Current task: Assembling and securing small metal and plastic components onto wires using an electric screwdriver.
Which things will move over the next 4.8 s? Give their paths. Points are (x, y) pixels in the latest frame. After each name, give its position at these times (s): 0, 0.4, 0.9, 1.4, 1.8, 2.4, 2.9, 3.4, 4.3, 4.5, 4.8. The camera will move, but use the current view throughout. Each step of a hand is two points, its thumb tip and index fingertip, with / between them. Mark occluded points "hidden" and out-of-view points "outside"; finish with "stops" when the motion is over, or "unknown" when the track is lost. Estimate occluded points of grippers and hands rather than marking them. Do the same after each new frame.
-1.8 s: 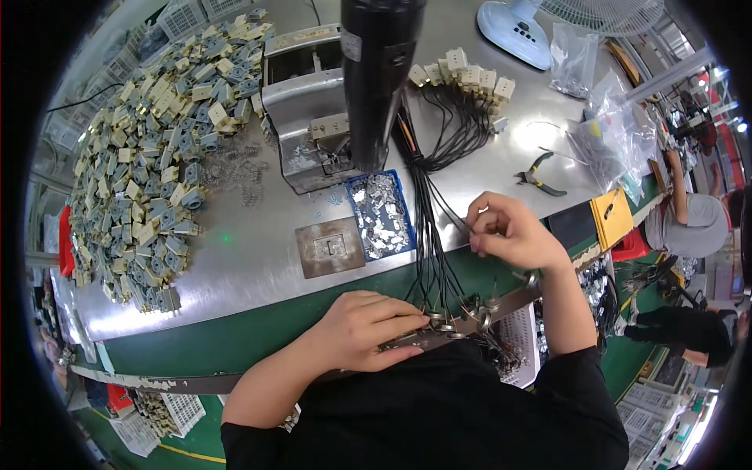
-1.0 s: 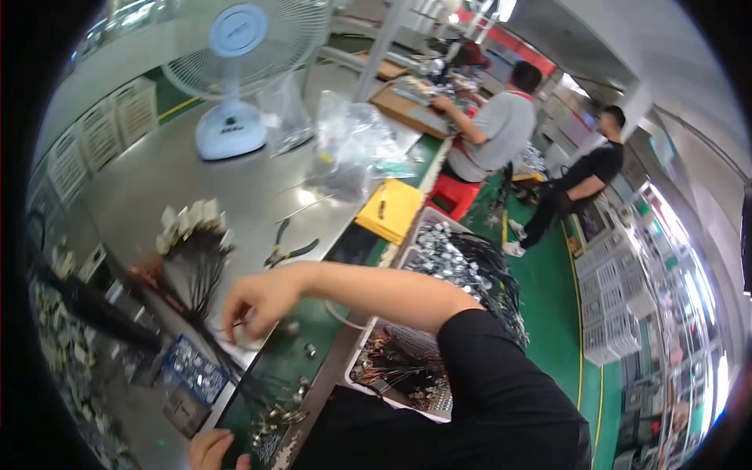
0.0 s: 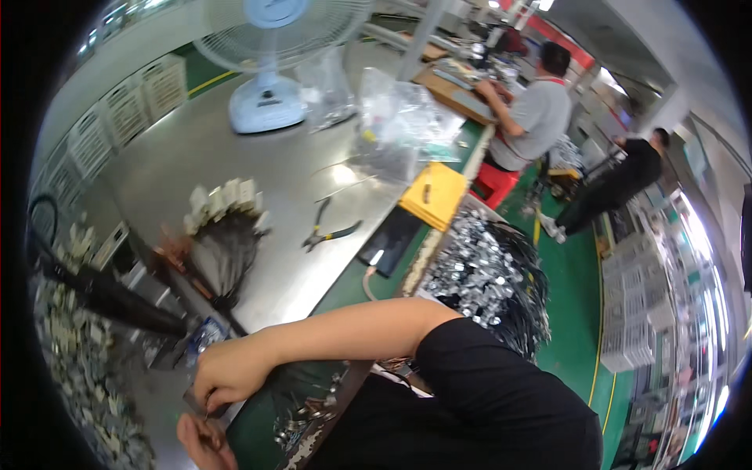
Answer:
black wire with round metal cap: (209, 432) (217, 400) (215, 400) (231, 414) (232, 415) (210, 395) (217, 403) (211, 393) (243, 354) stops
grey and cream plastic switch body: hidden hidden hidden hidden hidden hidden hidden hidden outside (183, 460) (192, 434)
left hand: (184, 415)/(195, 422) (215, 402)/(226, 391) (216, 403)/(220, 378) (244, 427)/(230, 400) (259, 426)/(229, 413) (211, 401)/(202, 396) (220, 407)/(231, 392) (219, 396)/(213, 381) outside (188, 468)/(171, 467) (198, 446)/(174, 441)
right hand: (222, 410)/(216, 406) (226, 391)/(218, 389) (217, 392)/(218, 385) (233, 402)/(234, 391) (231, 402)/(231, 395) (220, 392)/(209, 386) (228, 386)/(212, 387) (231, 390)/(209, 389) (255, 344)/(242, 338) (252, 344)/(242, 338) (244, 340)/(236, 335)

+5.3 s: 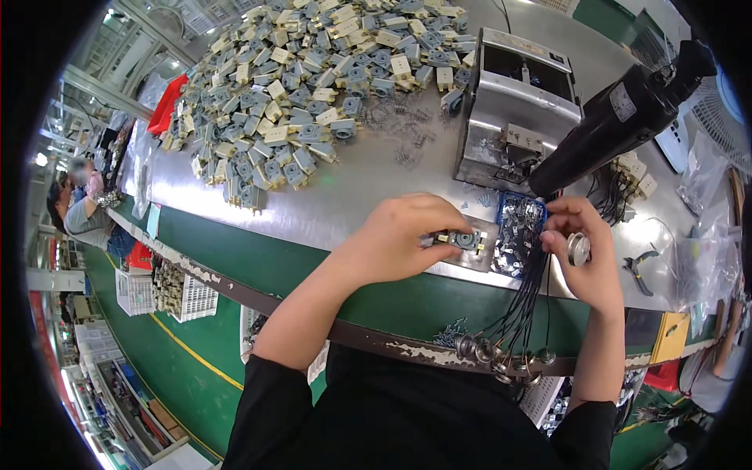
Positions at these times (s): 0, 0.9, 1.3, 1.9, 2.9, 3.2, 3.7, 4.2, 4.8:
black wire with round metal cap: (577, 248) (546, 271) (542, 271) (531, 205) (470, 237) stops
left hand: (454, 253)/(465, 232) (450, 200)/(450, 199) (469, 217)/(463, 210) (465, 251)/(470, 238) (468, 252)/(473, 226) (470, 257)/(475, 231) (466, 260)/(474, 233) (469, 259)/(476, 233) (469, 257)/(473, 225)
right hand: (549, 230)/(551, 221) (556, 275)/(542, 259) (560, 279)/(552, 268) (548, 226)/(529, 228) (501, 239)/(494, 230) (498, 248)/(492, 238) (499, 246)/(493, 236) (507, 233)/(501, 221) (495, 234)/(491, 211)

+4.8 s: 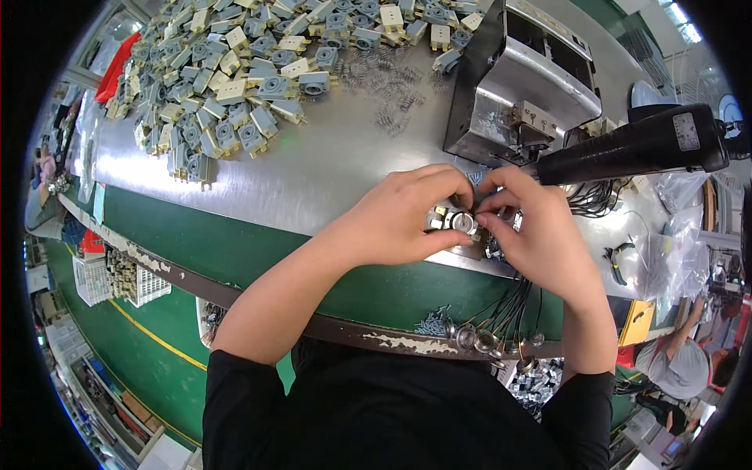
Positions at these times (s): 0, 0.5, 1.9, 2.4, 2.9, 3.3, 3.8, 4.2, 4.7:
black electric screwdriver: (635, 147) (635, 147) (652, 110) (647, 131) (620, 184) (617, 189) (612, 221) (647, 191) (652, 108)
left hand: (459, 241)/(465, 206) (457, 241)/(473, 220) stops
right hand: (490, 219)/(489, 193) (533, 232)/(563, 216) (724, 155)/(636, 42) (736, 181)/(624, 43) (715, 259)/(585, 71) (704, 262)/(583, 80) (667, 327)/(578, 149) (737, 280)/(644, 57) (732, 159)/(639, 45)

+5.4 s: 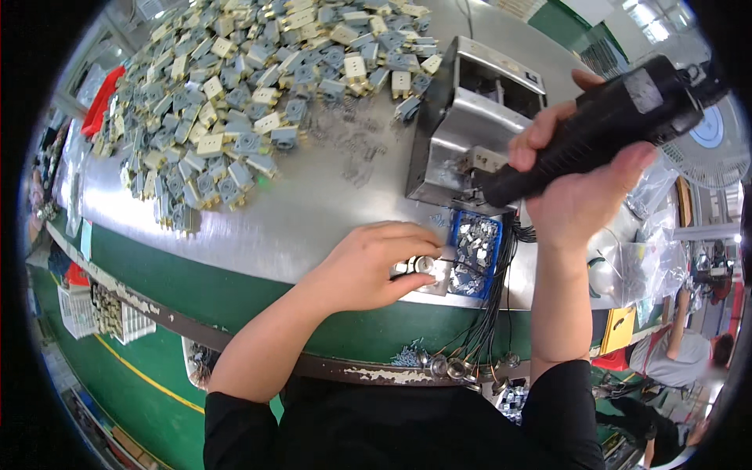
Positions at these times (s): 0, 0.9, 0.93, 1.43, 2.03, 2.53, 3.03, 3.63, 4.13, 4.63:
black electric screwdriver: (593, 132) (549, 204) (547, 206) (550, 225) (526, 153) (585, 165) stops
black wire with round metal cap: (424, 264) (425, 260) (423, 259) (418, 259) (423, 274) (396, 252) (389, 235) (619, 205) hidden hidden
grey and cream plastic switch body: (414, 266) (416, 262) (414, 261) (410, 261) (415, 273) (389, 251) (384, 236) (624, 203) (604, 193) (604, 193)
left hand: (424, 277)/(434, 253) (432, 276)/(435, 247) (432, 275)/(435, 247) (430, 277)/(433, 246) (403, 280)/(412, 262) (389, 255)/(393, 234) (378, 232)/(369, 216) (442, 374)/(453, 359) (437, 375)/(448, 359) (448, 369)/(467, 341)
right hand: (672, 164)/(565, 70) (623, 275)/(475, 116) (620, 288)/(474, 123) (593, 330)/(458, 166) (504, 204)/(529, 127) (414, 286)/(419, 260) (408, 268)/(427, 247) (618, 204)/(605, 218) (592, 200)/(598, 211) (613, 274)/(599, 272)

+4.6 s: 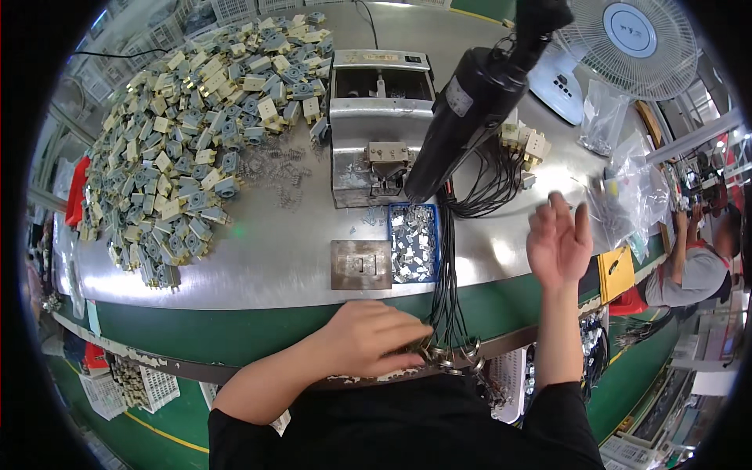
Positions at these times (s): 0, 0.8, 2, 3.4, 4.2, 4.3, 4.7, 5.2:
black wire with round metal cap: hidden (340, 289) (383, 308) (368, 260) (374, 241) (414, 236) (403, 226) (445, 214)
grey and cream plastic switch body: hidden hidden hidden hidden (232, 219) (253, 239) (320, 262) (348, 272)
left hand: (417, 359)/(426, 328) (330, 258)/(344, 292) (381, 325)/(388, 302) (364, 263)/(372, 244) (235, 234)/(224, 206) (260, 252)/(248, 221) (327, 276)/(322, 245) (349, 286)/(356, 257)
right hand: (563, 219)/(545, 222) (382, 285)/(379, 278) (389, 307)/(404, 293) (405, 282)/(376, 245) (424, 249)/(426, 240) (422, 242)/(427, 231) (419, 242)/(425, 230) (421, 239)/(421, 224)

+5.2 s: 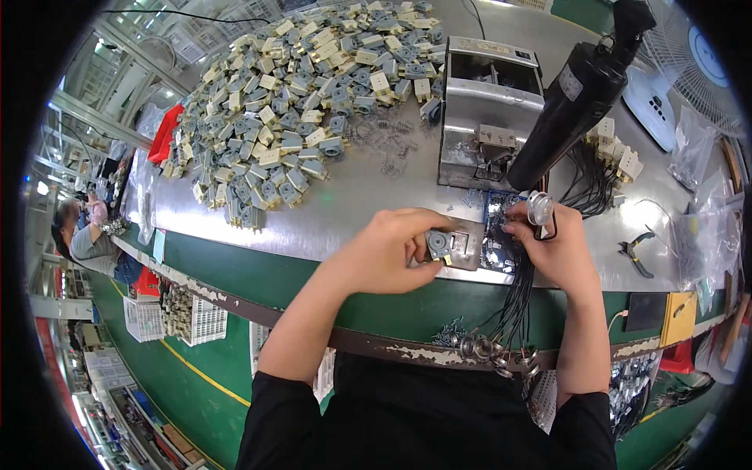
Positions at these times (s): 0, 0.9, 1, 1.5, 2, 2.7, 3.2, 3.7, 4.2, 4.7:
black wire with round metal cap: (539, 209) (534, 239) (528, 242) (526, 245) (523, 208) (459, 225) (456, 240) stops
grey and cream plastic switch body: (438, 244) (451, 240) (451, 240) (451, 240) (454, 243) (450, 240) (445, 239) stops
left hand: (436, 259)/(449, 232) (427, 205)/(425, 190) (409, 173)/(402, 161) (425, 205)/(429, 197) (448, 243)/(457, 230) (449, 256)/(458, 226) (454, 255)/(459, 227) (453, 257)/(462, 233) (455, 256)/(464, 232) (459, 254)/(460, 230)
right hand: (513, 229)/(516, 214) (523, 248)/(510, 243) (524, 251)/(507, 246) (519, 270)/(514, 264) (534, 232)/(505, 236) (489, 241)/(486, 229) (486, 247)/(483, 240) (485, 249)/(483, 242) (498, 232)/(491, 225) (484, 235)/(480, 215)

